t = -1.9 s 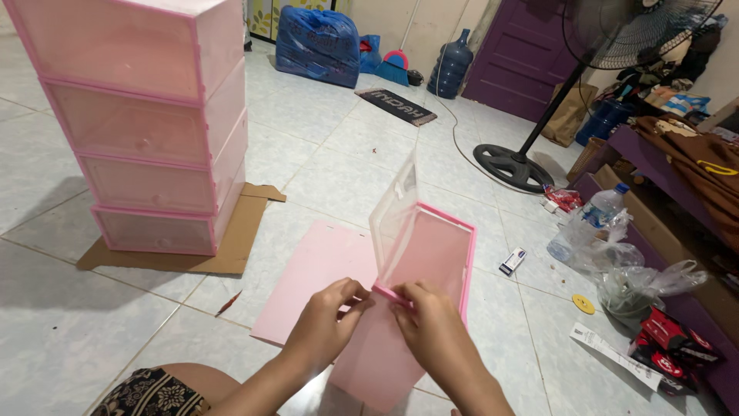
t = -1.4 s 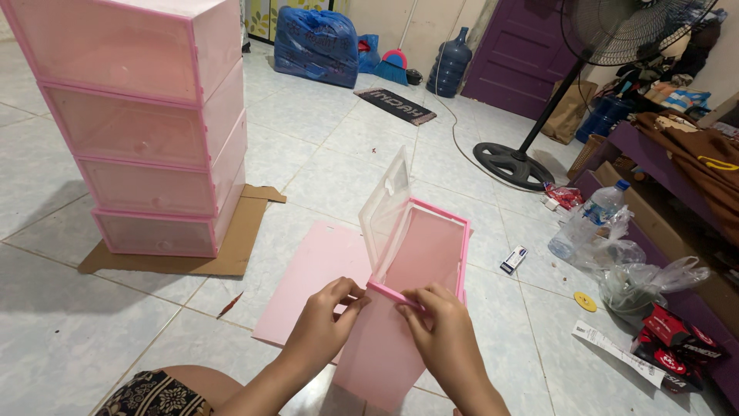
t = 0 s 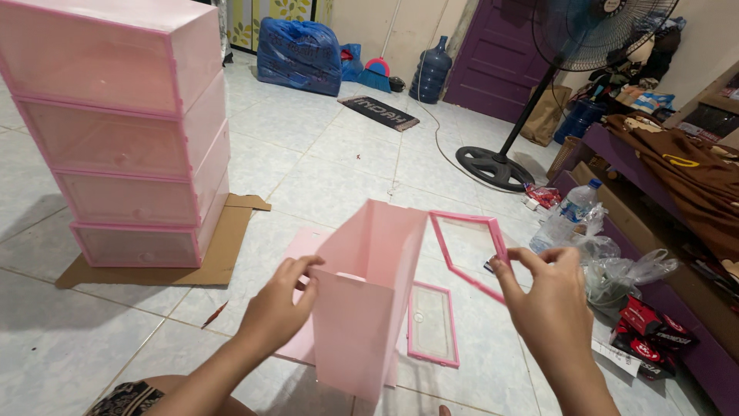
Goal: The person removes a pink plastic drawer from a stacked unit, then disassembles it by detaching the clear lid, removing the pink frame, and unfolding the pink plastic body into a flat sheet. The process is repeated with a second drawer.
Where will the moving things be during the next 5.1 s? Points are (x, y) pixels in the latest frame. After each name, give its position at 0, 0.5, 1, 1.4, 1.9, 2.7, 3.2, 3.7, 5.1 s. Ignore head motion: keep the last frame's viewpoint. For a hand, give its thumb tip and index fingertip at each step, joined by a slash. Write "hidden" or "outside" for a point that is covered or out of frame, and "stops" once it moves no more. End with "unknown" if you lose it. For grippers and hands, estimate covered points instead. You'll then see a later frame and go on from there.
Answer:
pink plastic box body: (365, 295) (358, 294) (385, 303) (390, 313) (390, 313) (390, 313) (390, 313) (387, 284) (377, 283)
pink frame with clear lid: (473, 254) (456, 299) (509, 302) (529, 234) (497, 241) (507, 160) (502, 217) (486, 275) (438, 323)
left hand: (316, 281)/(321, 265) (325, 270)/(317, 260) (378, 287)/(378, 264) (447, 292)/(460, 252) (411, 261)/(440, 243) (433, 208)/(437, 187) (464, 253)/(441, 224) (408, 266)/(415, 258) (390, 249)/(381, 253)
right hand: (495, 266)/(508, 261) (498, 278)/(508, 287) (560, 256)/(577, 259) (647, 222)/(656, 217) (606, 241)/(586, 233) (535, 254)/(522, 239) (538, 265)/(537, 248) (509, 303)/(514, 297) (457, 317)/(459, 310)

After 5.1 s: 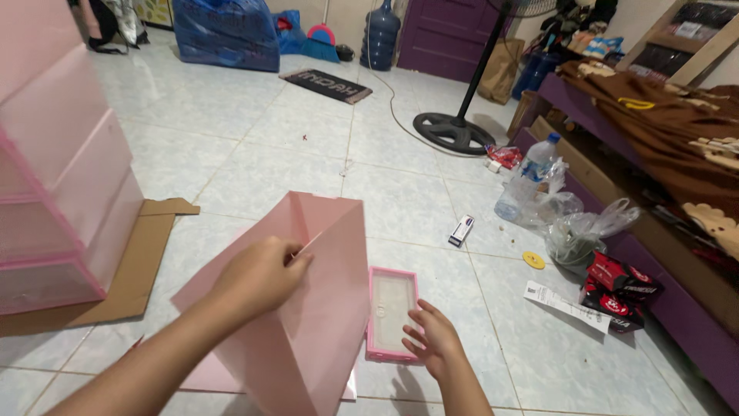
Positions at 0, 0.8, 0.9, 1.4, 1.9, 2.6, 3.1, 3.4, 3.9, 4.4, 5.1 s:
pink plastic box body: (294, 303) (225, 231) (228, 212) (222, 274) (247, 307) (284, 316) (271, 301) (269, 306) (265, 308) (274, 304) (292, 307)
left hand: (310, 256)/(303, 260) (157, 160)/(199, 172) (137, 150)/(189, 161) (126, 169)/(172, 196) (225, 225)/(234, 193) (233, 296)/(227, 257) (270, 412)/(275, 349) (261, 406)/(271, 352) (260, 403)/(270, 353) (254, 394)/(270, 351) (261, 392)/(279, 345)
right hand: (417, 313)/(421, 301) (379, 292)/(394, 284) (381, 290)/(383, 292) (407, 322)/(361, 328) (373, 344)/(361, 335) (343, 340)/(353, 337) (305, 361)/(306, 360) (311, 355)/(313, 354) (311, 351)/(369, 329) (316, 349)/(368, 333) (349, 344)/(362, 359)

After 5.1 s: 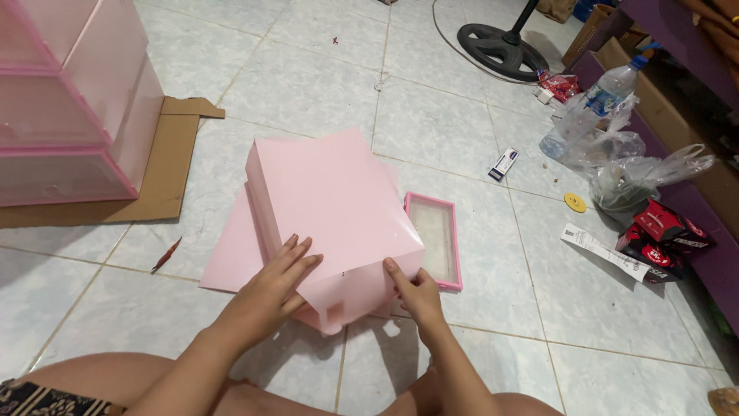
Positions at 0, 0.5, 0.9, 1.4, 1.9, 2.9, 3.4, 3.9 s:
pink plastic box body: (333, 220) (333, 214) (331, 211) (330, 234) (355, 275) (361, 285) (369, 287) (361, 289)
left hand: (304, 297)/(321, 255) (304, 285)/(316, 248) (291, 261)/(309, 236) (297, 229)/(315, 213) (265, 206)/(284, 186) (275, 211)/(225, 228) (343, 280)/(308, 200) (326, 261)/(308, 247)
right hand: (388, 262)/(397, 278) (431, 251)/(403, 255) (388, 264)/(400, 252) (400, 248)/(444, 217) (448, 277)/(483, 242) (435, 301)/(435, 246) (417, 329)/(448, 233) (409, 312)/(447, 263)

